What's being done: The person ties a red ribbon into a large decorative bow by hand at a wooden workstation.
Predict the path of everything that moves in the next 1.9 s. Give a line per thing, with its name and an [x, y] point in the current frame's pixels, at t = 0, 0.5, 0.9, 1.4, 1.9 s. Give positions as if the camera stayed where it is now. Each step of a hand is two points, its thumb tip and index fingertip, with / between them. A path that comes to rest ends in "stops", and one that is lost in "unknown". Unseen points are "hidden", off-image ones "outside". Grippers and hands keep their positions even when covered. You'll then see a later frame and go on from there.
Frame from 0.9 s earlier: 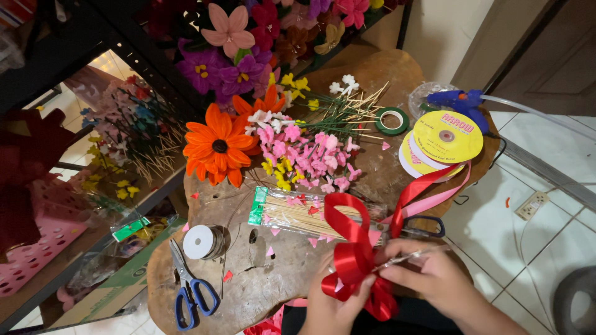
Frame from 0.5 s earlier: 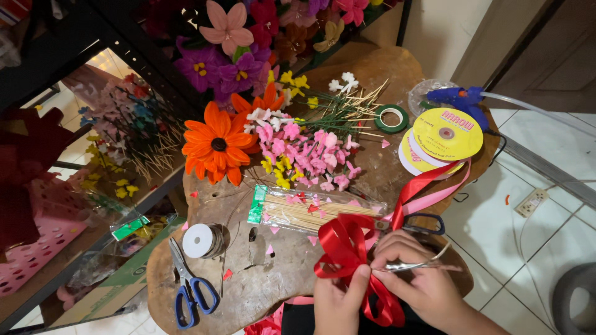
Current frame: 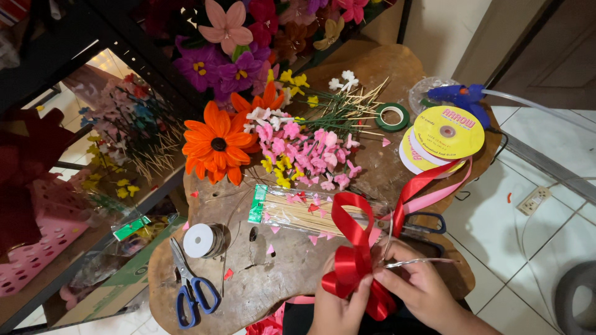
red satin ribbon bow: [356, 267] [343, 260] [343, 258] [336, 264] [329, 271]
silver twist tie: [391, 263] [369, 260] [378, 255] [371, 259] [359, 257]
left hand: [368, 274]/[368, 262] [349, 263]/[350, 277] [350, 261]/[354, 261] [336, 264]/[329, 280] [327, 270]/[321, 276]
right hand: [377, 268]/[369, 268] [362, 268]/[361, 267] [363, 263]/[361, 263] [379, 257]/[371, 261] [425, 219]/[422, 227]

